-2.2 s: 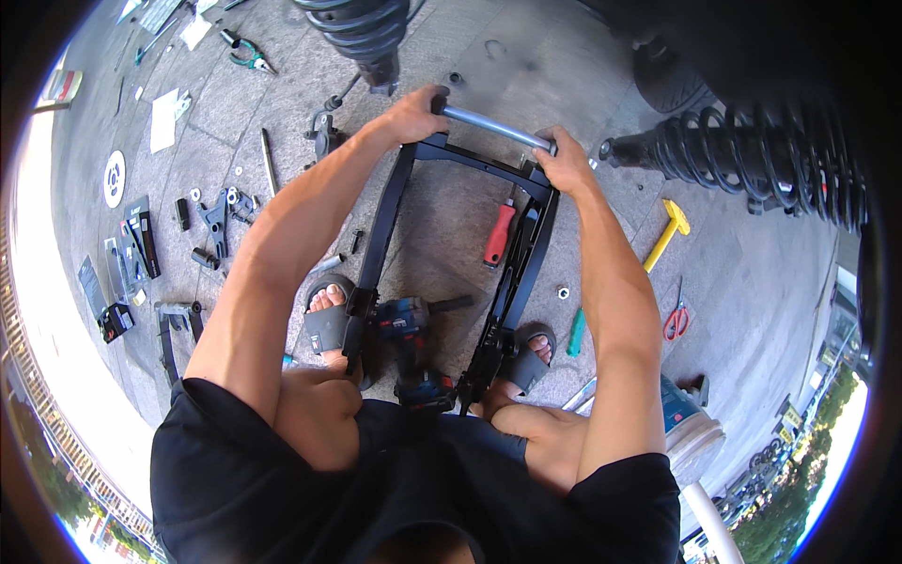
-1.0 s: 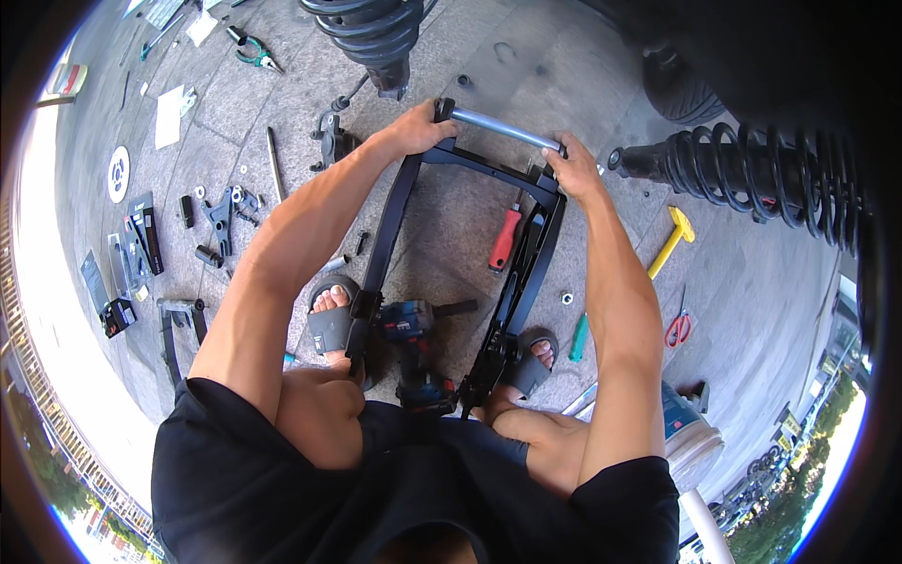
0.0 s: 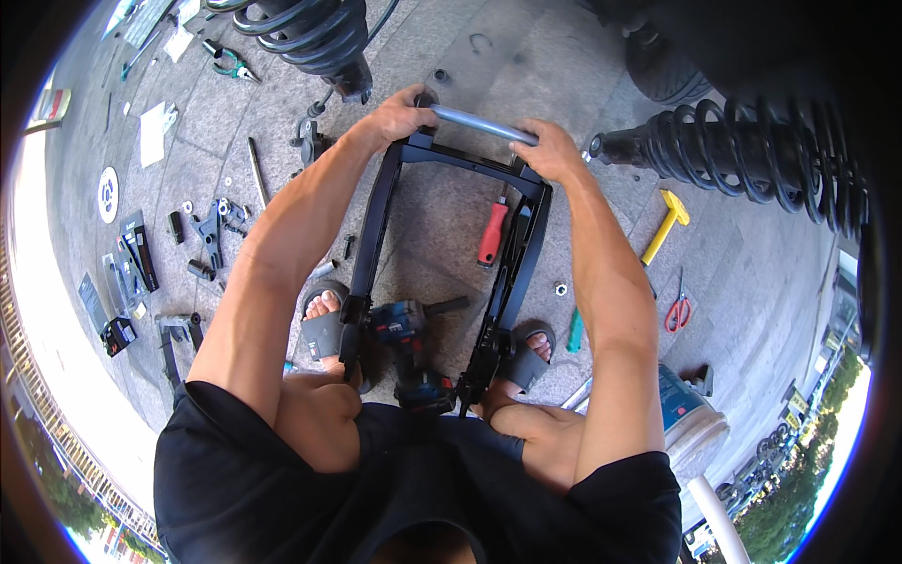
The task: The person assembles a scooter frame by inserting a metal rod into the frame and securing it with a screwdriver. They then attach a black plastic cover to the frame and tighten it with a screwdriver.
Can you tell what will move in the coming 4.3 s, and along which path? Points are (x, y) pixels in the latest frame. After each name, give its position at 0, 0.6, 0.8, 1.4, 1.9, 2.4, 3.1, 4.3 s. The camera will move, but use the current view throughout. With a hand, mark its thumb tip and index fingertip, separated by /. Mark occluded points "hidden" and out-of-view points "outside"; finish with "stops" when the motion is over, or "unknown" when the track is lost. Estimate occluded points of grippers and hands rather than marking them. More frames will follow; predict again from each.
silver metal spacer tube: (483, 124) (486, 125) (485, 124) (484, 123) (482, 123) (480, 124) (478, 114) (584, 183)
left hand: (437, 121)/(438, 105) (454, 112)/(438, 106) (449, 106)/(437, 109) (445, 120)/(437, 102) (443, 121)/(446, 102) (442, 119)/(445, 106) (429, 79)/(438, 99) (338, 181)/(335, 170)
right hand: (513, 144)/(516, 128) (503, 144)/(517, 131) (504, 141)/(517, 131) (510, 142)/(520, 128) (511, 140)/(519, 125) (506, 144)/(514, 129) (501, 137)/(507, 121) (578, 206)/(594, 197)

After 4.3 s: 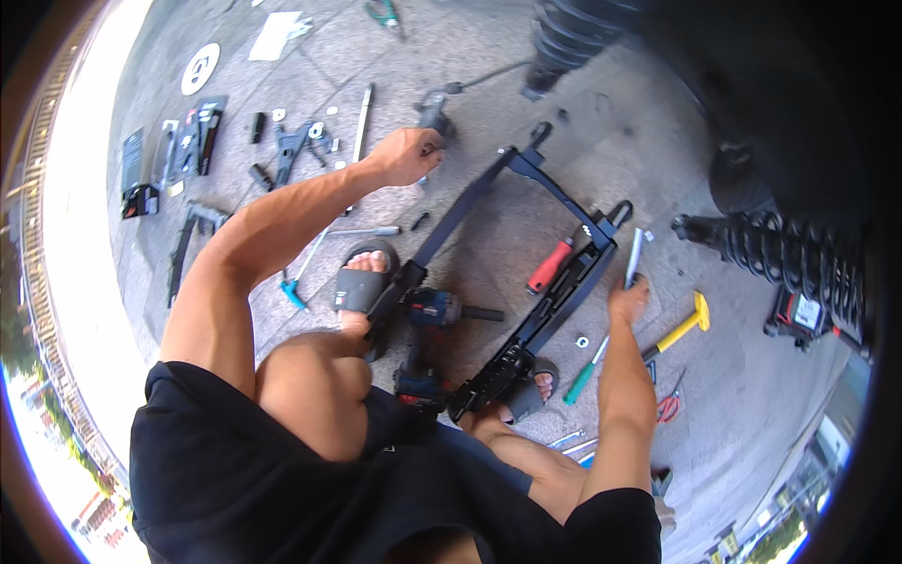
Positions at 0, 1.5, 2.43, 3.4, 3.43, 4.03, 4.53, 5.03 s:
black swingarm frame: (496, 275) (511, 274) (516, 276) (516, 280) (514, 278) (511, 270) (512, 257) (512, 257)
long steel axle bolt: (362, 124) (362, 124) (404, 30) hidden hidden hidden hidden hidden
left hand: (441, 158)/(440, 148) (373, 182)/(358, 172) (328, 36)/(342, 44) outside outside outside outside outside
right hand: (621, 278)/(637, 276) (548, 319)/(554, 322) (555, 327)/(560, 336) (552, 338)/(549, 349) (553, 337)/(549, 348) (549, 319)/(548, 327) (526, 286)/(545, 281) (557, 249)/(558, 252)

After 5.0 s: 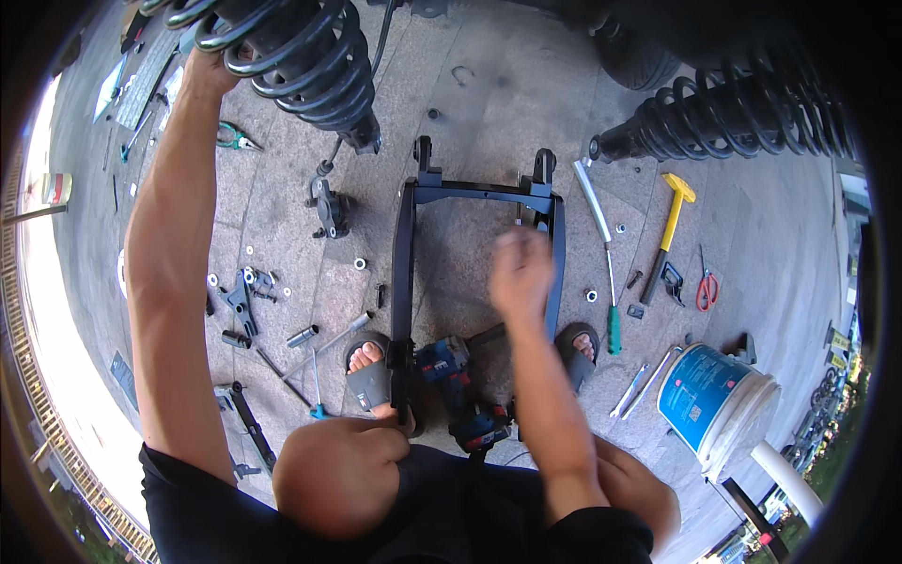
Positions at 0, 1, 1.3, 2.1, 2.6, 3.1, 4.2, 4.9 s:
small silver bushing: (586, 162) (586, 162) (586, 162) (452, 53) hidden hidden hidden hidden
left hand: (213, 17)/(225, 18) (199, 49)/(236, 27) (200, 56)/(213, 52) (215, 6)/(227, 4) (220, 5)/(227, 6) (205, 14)/(217, 11) outside outside
right hand: (509, 240)/(513, 239) (627, 244)/(628, 232) (613, 226)/(623, 213) (447, 65)/(451, 54) outside outside outside outside

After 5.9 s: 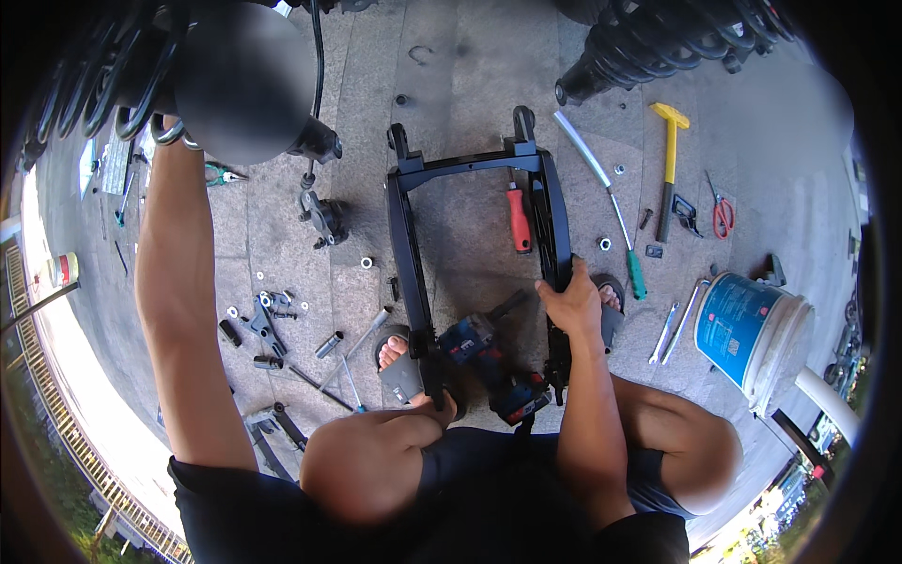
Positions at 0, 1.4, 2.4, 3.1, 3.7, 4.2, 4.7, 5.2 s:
black swingarm frame: (479, 257) (476, 167) (460, 133) stops
left hand: (186, 33)/(197, 30) (189, 47)/(200, 41) (175, 49)/(184, 40) (179, 43)/(191, 36) (185, 40)/(200, 33) (185, 38)/(200, 32) (201, 15)/(220, 13) (217, 13)/(229, 10)
right hand: (543, 283)/(576, 259) (571, 190)/(571, 168) (555, 151)/(558, 138) (558, 147)/(564, 128) (562, 149)/(566, 128) (563, 148)/(568, 127) (559, 145)/(561, 124) (560, 147)/(562, 122)

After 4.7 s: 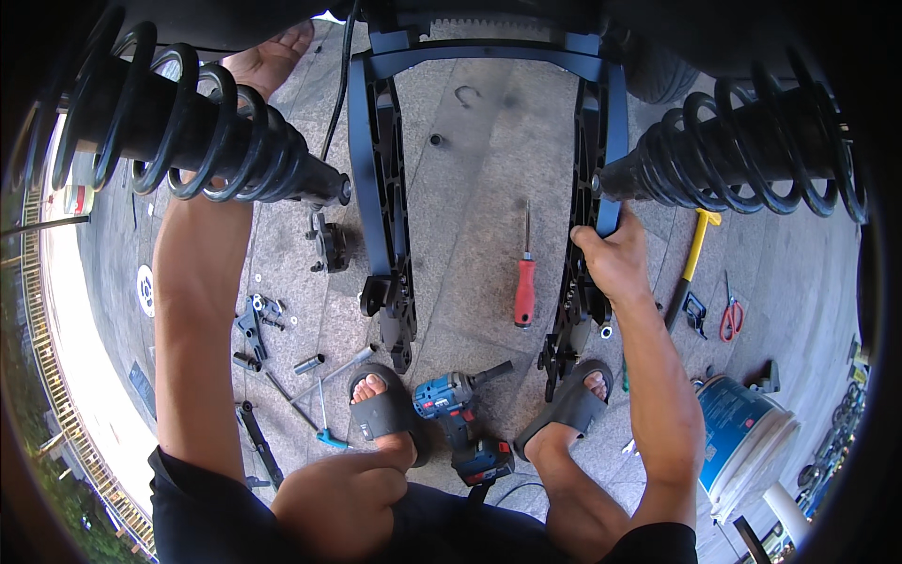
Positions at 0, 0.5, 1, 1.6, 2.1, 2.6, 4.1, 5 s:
black swingarm frame: (486, 186) (486, 191) (485, 192) (483, 191) (484, 188) (481, 189) (484, 237) (482, 282)
left hand: (255, 2)/(274, 4) (271, 3)/(284, 3) outside outside outside outside outside outside
right hand: (583, 229)/(591, 205) (584, 230)/(592, 203) (584, 228)/(592, 202) (581, 229)/(589, 207) (582, 231)/(592, 209) (576, 231)/(584, 210) (576, 280)/(583, 256) (543, 317)/(546, 295)

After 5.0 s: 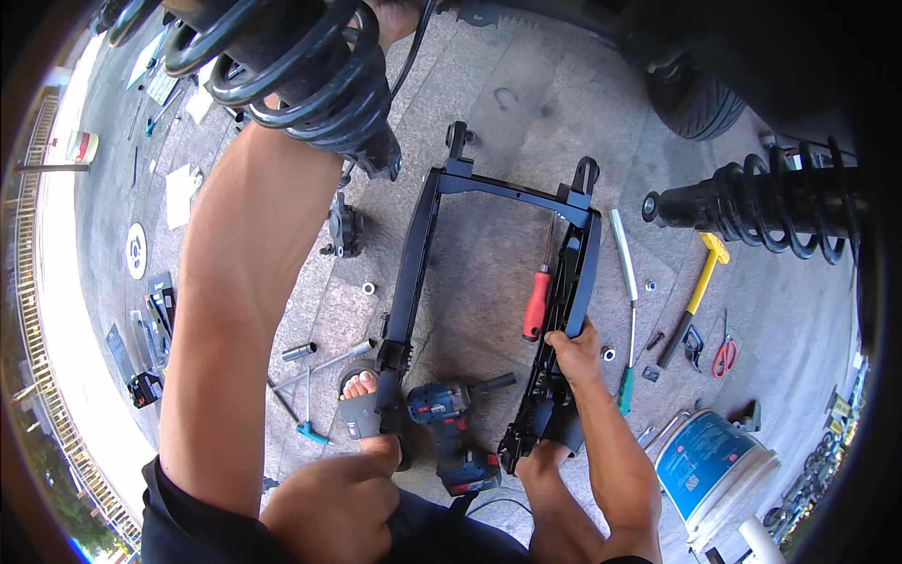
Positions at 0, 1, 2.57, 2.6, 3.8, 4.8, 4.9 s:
right hand: (551, 333)/(555, 310) (590, 312)/(602, 300) (547, 320)/(564, 307) (547, 320)/(564, 307) (559, 283)/(593, 253) outside outside

